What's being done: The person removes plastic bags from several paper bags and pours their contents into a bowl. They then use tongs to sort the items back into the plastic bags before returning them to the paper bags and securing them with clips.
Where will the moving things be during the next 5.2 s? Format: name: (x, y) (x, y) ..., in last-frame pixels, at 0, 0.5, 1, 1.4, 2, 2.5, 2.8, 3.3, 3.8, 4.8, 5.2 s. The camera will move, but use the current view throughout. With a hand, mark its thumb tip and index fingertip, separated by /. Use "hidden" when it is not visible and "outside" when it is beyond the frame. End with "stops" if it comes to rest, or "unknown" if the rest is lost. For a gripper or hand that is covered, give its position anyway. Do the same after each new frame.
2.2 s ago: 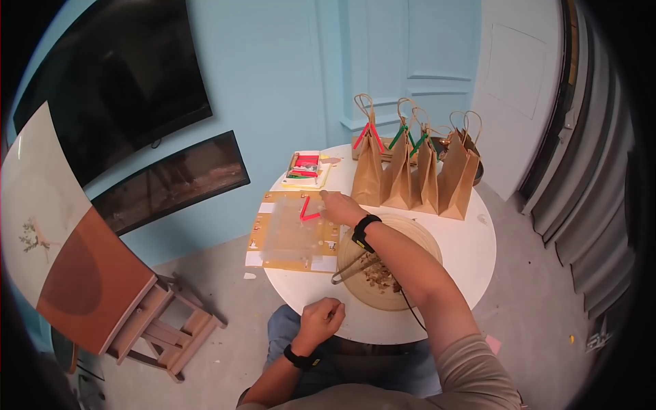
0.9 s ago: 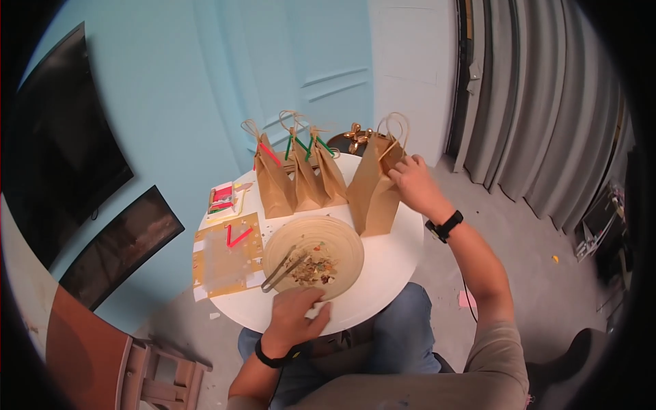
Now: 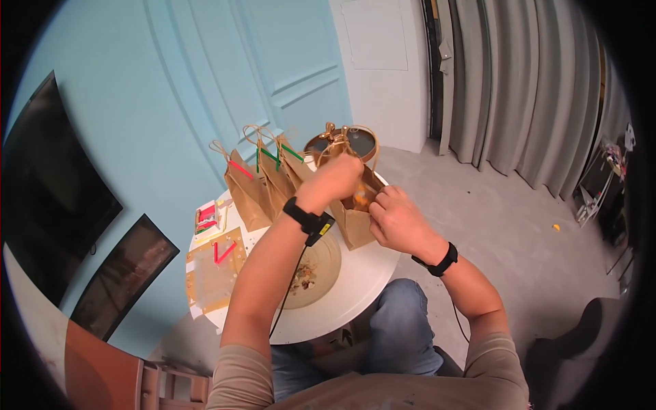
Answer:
brown paper bag: (357, 215) (355, 195) (367, 195) (366, 208) (357, 206) (353, 196) (347, 191) (321, 198) stops
zip bag with orange print: (360, 197) (279, 143) (242, 272) (260, 271) (272, 275) (273, 279) (279, 299) (282, 281) (276, 291) (317, 231) (285, 245)
left hand: (349, 178)/(352, 176) (231, 125)/(225, 125) (210, 250)/(204, 248) (234, 260)/(228, 258) (246, 271)/(240, 268) (250, 280)/(246, 278) (255, 292)/(253, 289) (273, 279)/(255, 285) (262, 275)/(254, 286) (256, 266)/(241, 268) (265, 285)/(254, 283)
right hand: (375, 219)/(379, 217) (364, 165)/(365, 163) (410, 171)/(409, 176) (409, 183)/(409, 175) (370, 230)/(369, 221) (370, 224)/(365, 216) (375, 210)/(365, 203) (315, 257)/(302, 239) (313, 285)/(312, 283) (335, 214)/(331, 210) (280, 225)/(297, 216)

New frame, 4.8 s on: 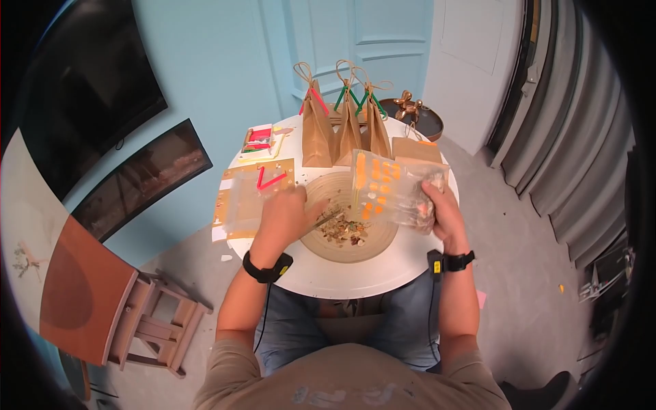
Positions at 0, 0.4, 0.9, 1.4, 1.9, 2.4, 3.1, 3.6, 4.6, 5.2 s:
zip bag with orange print: (396, 191) (358, 193) (357, 174) (375, 185) (362, 163) (363, 182) (270, 197) (251, 216) (256, 206) (256, 206)
pink sealing clip: (268, 180) (268, 180) (268, 180) (268, 180) (268, 180) (268, 180) (268, 180) (268, 180) (264, 164) (251, 164)
metal tongs: (328, 216) (315, 211) (315, 214) (313, 217) stops
left hand: (321, 205)/(301, 202) (313, 227)/(301, 221) (321, 229)/(304, 221) (332, 232)/(313, 218) (341, 206)/(346, 206) (317, 204)/(321, 204) (250, 180)/(252, 175) (240, 217)/(223, 199) (276, 175)/(261, 168) (269, 220)/(258, 203)
right hand: (423, 181)/(415, 175) (362, 170)/(380, 168) (347, 148)/(370, 137) (365, 143)/(379, 146) (394, 127)/(401, 143) (422, 168)/(418, 175) (396, 236)/(392, 227) (402, 239)/(397, 234) (399, 240)/(395, 236) (394, 134)/(395, 132)

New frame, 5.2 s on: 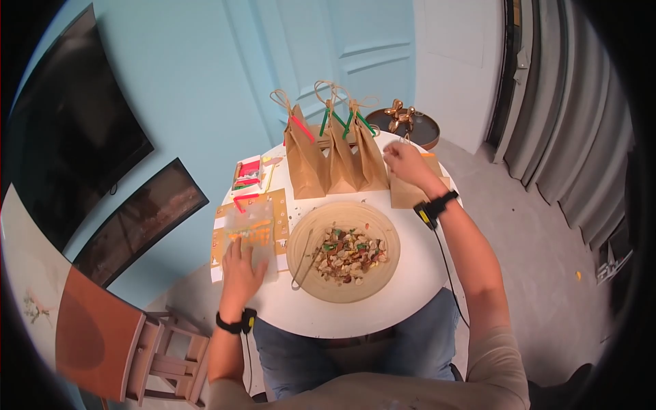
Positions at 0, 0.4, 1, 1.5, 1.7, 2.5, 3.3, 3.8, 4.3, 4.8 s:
brown paper bag: (370, 158) (370, 158) (370, 158) (370, 158) (370, 158) (365, 153) (443, 177) (457, 254) (453, 247) (448, 252)
green sealing clip: (358, 121) (357, 121) (425, 109) (281, 203) (262, 200) stops
left hand: (263, 263)/(250, 247) (282, 283)/(270, 275) (280, 283)/(266, 276) (279, 282)/(265, 277) (280, 282)/(265, 276) (280, 287)/(260, 271) (343, 320)/(335, 278) (455, 252)/(462, 247) (416, 233)/(419, 225) (421, 254)/(431, 242)
right hand: (386, 155)/(387, 152) (364, 132)/(367, 125) (410, 109)/(409, 116) (288, 220)/(291, 211) (266, 211)/(269, 196) (364, 143)/(380, 138) (477, 190)/(479, 205) (478, 265)/(482, 276) (477, 272)/(478, 282) (474, 276)/(474, 278)

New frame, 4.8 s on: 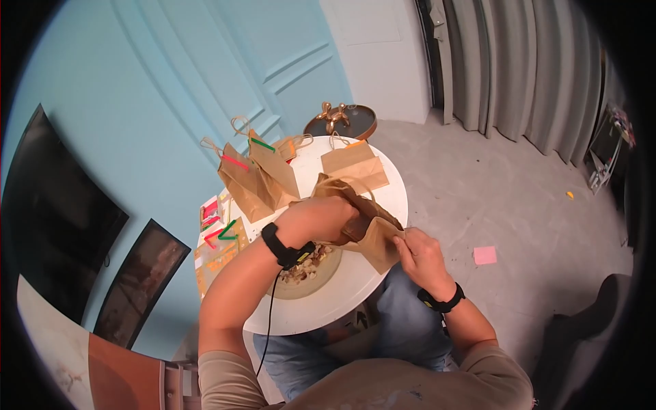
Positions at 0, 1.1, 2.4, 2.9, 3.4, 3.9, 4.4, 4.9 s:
brown paper bag: (369, 225) (351, 253) (351, 171) (339, 172) stops
zip bag with orange print: hidden (224, 191) (224, 215) (269, 255) (269, 260) (285, 283) (285, 258) (289, 220)
left hand: (339, 235)/(349, 221) (181, 129)/(183, 116) (184, 206)/(180, 203) (255, 228)/(235, 236) (276, 239)/(247, 249) (286, 258)/(265, 269) (250, 231)/(242, 238) (247, 189)/(237, 201)
right hand: (397, 239)/(400, 241) (401, 260)/(395, 241) (379, 168)/(390, 165) (300, 213)/(294, 202) (282, 235)/(279, 216) (292, 256)/(291, 253) (345, 249)/(323, 231) (341, 212)/(318, 207)

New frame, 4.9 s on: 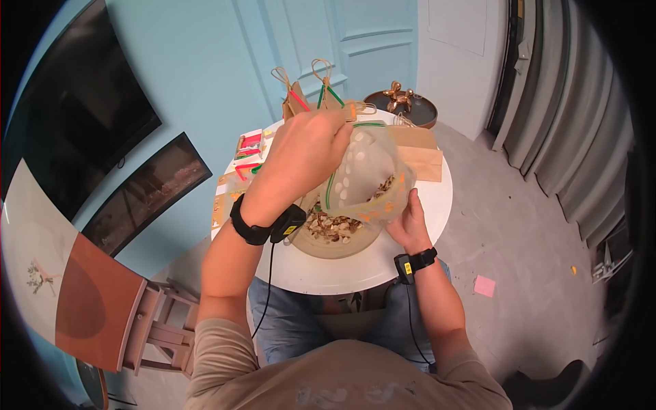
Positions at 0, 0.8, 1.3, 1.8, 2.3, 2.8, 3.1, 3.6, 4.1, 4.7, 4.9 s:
zip bag with orange print: (367, 176) (350, 191) (340, 176) (338, 154) (357, 184) (343, 175) (306, 174) (244, 208) (251, 208) (246, 210) (246, 210)
left hand: (350, 127)/(330, 135) (294, 227)/(289, 223) (298, 228)/(291, 224) (315, 226)/(296, 210) (312, 208)/(314, 207) (288, 194)/(292, 194) (245, 183)/(248, 176) (215, 186)/(222, 184) (227, 181)/(225, 171) (267, 231)/(254, 212) (278, 243)/(264, 224)
right hand: (409, 189)/(384, 175) (349, 157)/(364, 150) (322, 140)/(336, 140) (333, 106)/(353, 110) (399, 146)/(393, 156) (381, 215)/(379, 210) (378, 227)/(375, 222) (394, 236)/(391, 237) (390, 241)/(386, 240) (363, 157)/(363, 160) (350, 120)/(353, 119)

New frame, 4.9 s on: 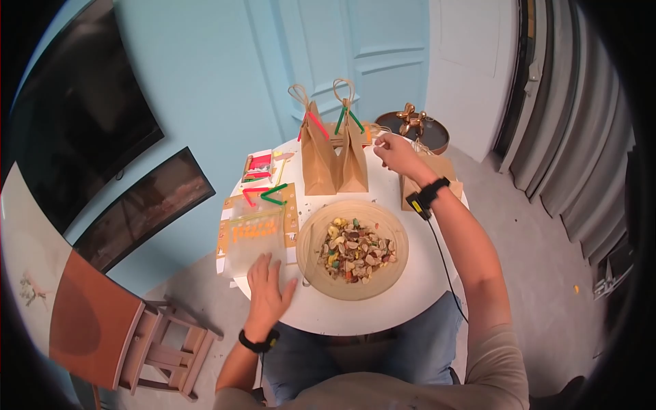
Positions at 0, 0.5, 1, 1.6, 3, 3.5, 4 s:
brown paper bag: (352, 158) (352, 158) (352, 158) (352, 158) (394, 149) (461, 248) (475, 259)
green sealing clip: (347, 118) (345, 118) (390, 103) (283, 202) (274, 198) stops
left hand: (293, 282)/(279, 262) (298, 293)/(283, 279) (297, 293)/(282, 280) (298, 295)/(283, 281) (300, 296)/(286, 280) (440, 247)/(446, 211) (479, 214)/(481, 227)
right hand: (375, 149)/(377, 148) (357, 127)/(358, 121) (386, 113)/(385, 118) (301, 211)/(300, 207) (431, 134)/(436, 144) (486, 270)/(488, 270) (490, 279)/(496, 273)

